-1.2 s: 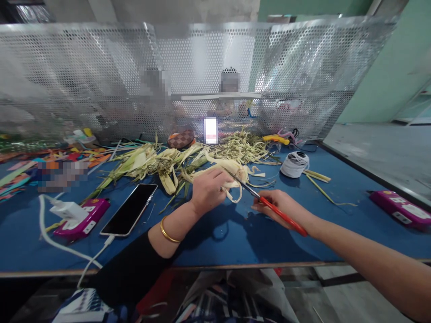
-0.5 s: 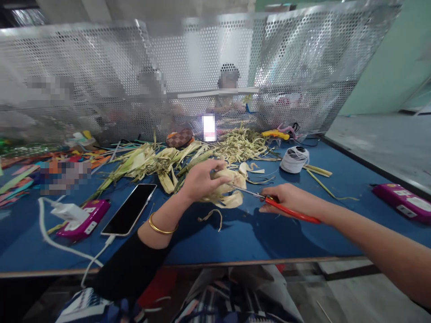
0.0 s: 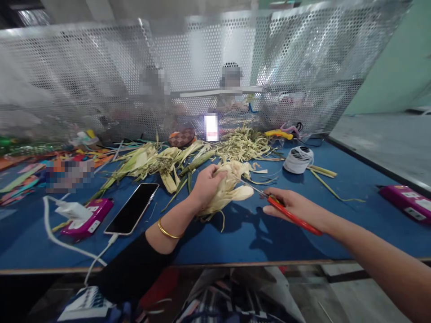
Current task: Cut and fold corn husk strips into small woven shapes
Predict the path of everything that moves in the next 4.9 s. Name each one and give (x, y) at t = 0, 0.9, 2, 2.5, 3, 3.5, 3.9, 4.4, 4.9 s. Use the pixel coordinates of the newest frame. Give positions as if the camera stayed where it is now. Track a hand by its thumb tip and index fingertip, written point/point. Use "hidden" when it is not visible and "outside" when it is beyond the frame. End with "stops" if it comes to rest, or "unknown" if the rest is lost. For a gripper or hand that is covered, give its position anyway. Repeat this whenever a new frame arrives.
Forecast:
red and yellow scissors: (276, 204) (274, 199) (278, 192) (272, 193) (274, 196) (271, 200) (271, 198) (267, 197) (265, 196)
bundle of corn husks: (227, 187) hidden (231, 190) (229, 195) (229, 193) (229, 196) (230, 197) (227, 200) (223, 200)
right hand: (260, 209)/(263, 205) (259, 206)/(257, 202) (259, 200)/(259, 204) (254, 199)/(256, 204) (260, 208)/(255, 200) (249, 202)/(257, 205) (247, 200)/(252, 204) (245, 199)/(254, 205) (242, 195)/(260, 205)

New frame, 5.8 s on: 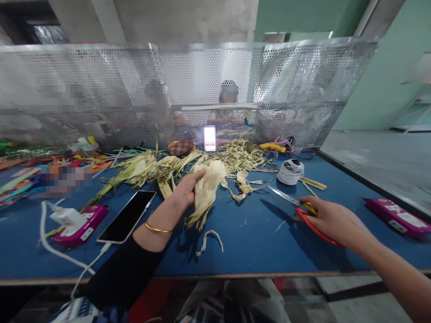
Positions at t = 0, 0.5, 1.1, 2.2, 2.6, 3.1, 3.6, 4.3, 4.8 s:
red and yellow scissors: (304, 212) (298, 207) (289, 194) stops
bundle of corn husks: (208, 188) (211, 184) (222, 182) (233, 172) (229, 171) (231, 178) (228, 188) (220, 194) (227, 190)
left hand: (209, 173)/(213, 173) (213, 169)/(211, 166) (224, 177)/(220, 174) (209, 163)/(215, 165) (225, 173)/(219, 174) (232, 178)/(227, 178) (230, 175)/(228, 177) (226, 175)/(222, 175) (229, 174)/(228, 177)
right hand: (295, 211)/(298, 204) (291, 203)/(290, 199) (223, 184)/(227, 182) (252, 168)/(241, 162) (249, 167)/(245, 152) (229, 181)/(230, 177) (229, 186)/(228, 186) (223, 188)/(223, 190) (229, 176)/(229, 183)

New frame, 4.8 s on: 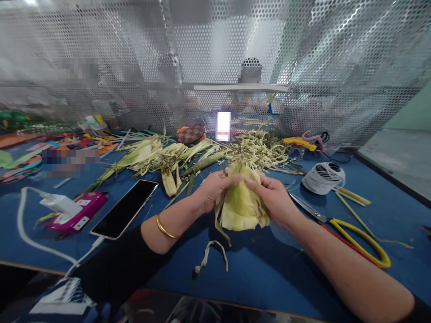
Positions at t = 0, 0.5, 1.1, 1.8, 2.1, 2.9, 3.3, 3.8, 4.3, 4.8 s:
bundle of corn husks: (242, 199) (227, 191) (214, 185) (214, 185) (214, 185) (214, 185) (214, 185) (206, 181) (215, 178) (235, 184)
short corn husk offcut: hidden (258, 184) (262, 183) (312, 146) (292, 152) (273, 171) (304, 149) (303, 163) (300, 172) (300, 172)
right hand: (246, 179)/(243, 186) (260, 179)/(263, 181) (263, 178)/(263, 182) (312, 151)/(308, 152) (295, 154)/(294, 157) (278, 166)/(279, 169) (313, 148)/(311, 148) (311, 161)/(304, 157) (249, 184)/(247, 182) (251, 180)/(253, 189)

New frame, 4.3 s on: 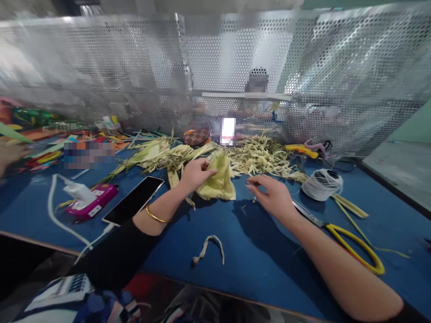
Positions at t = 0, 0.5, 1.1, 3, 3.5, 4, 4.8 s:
red and yellow scissors: (329, 231) (329, 231) (329, 231) (329, 231) (324, 229) (321, 228) (259, 200)
bundle of corn husks: (217, 178) (235, 184) (205, 178) stops
pale tapered corn husk leaf: hidden hidden (270, 168) (225, 159) (216, 154) (210, 149) (211, 142)
left hand: (217, 171)/(211, 173) (234, 176)/(231, 178) (202, 162)/(195, 141) (232, 158)/(228, 157) unknown
right hand: (248, 185)/(246, 184) (250, 182)/(252, 190) (276, 166)/(281, 171) (248, 196)/(256, 202) unknown

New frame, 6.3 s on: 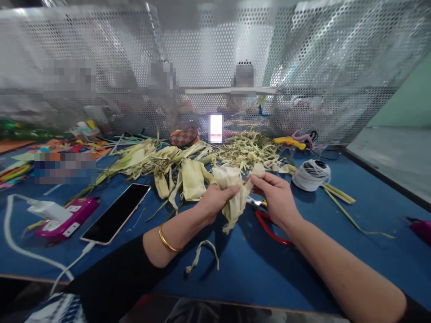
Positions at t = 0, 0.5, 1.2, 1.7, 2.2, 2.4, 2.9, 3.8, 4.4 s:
pale tapered corn husk leaf: (232, 191) (213, 177) (243, 216) (242, 224) (239, 228) (237, 229) (238, 229) (231, 226) (231, 223)
corn husk strip: (253, 178) (330, 167) hidden hidden hidden hidden hidden hidden hidden
left hand: (244, 185)/(241, 184) (222, 171)/(219, 170) (251, 195)/(249, 191) (243, 188)/(238, 193) (243, 188)/(243, 192) (243, 188)/(242, 193) (243, 188)/(239, 196) (237, 182)/(235, 191) (238, 182)/(237, 195)
right hand: (249, 177)/(248, 180) (311, 147)/(309, 155) (245, 186)/(248, 187) (240, 191)/(247, 194) (241, 190)/(246, 192) (241, 190)/(246, 192) (245, 190)/(246, 197) stops

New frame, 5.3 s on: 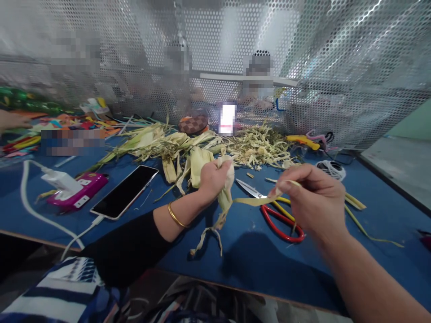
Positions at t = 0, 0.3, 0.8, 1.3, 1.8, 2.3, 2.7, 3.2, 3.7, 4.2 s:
pale tapered corn husk leaf: (225, 188) (227, 193) (230, 203) (248, 223) (239, 226) (235, 222) (230, 206) (221, 191) (230, 215) (237, 223)
corn husk strip: (257, 200) (306, 190) (293, 195) hidden hidden hidden hidden (296, 201) (296, 201) hidden
thin corn husk strip: hidden hidden hidden hidden hidden hidden (246, 203) (277, 209) (298, 213) (299, 246)
right hand: (277, 182)/(285, 187) (348, 162)/(347, 167) (290, 183)/(294, 183) (258, 183)/(259, 185) (255, 185)/(257, 189) (250, 184)/(256, 191) (260, 201)/(262, 205) unknown

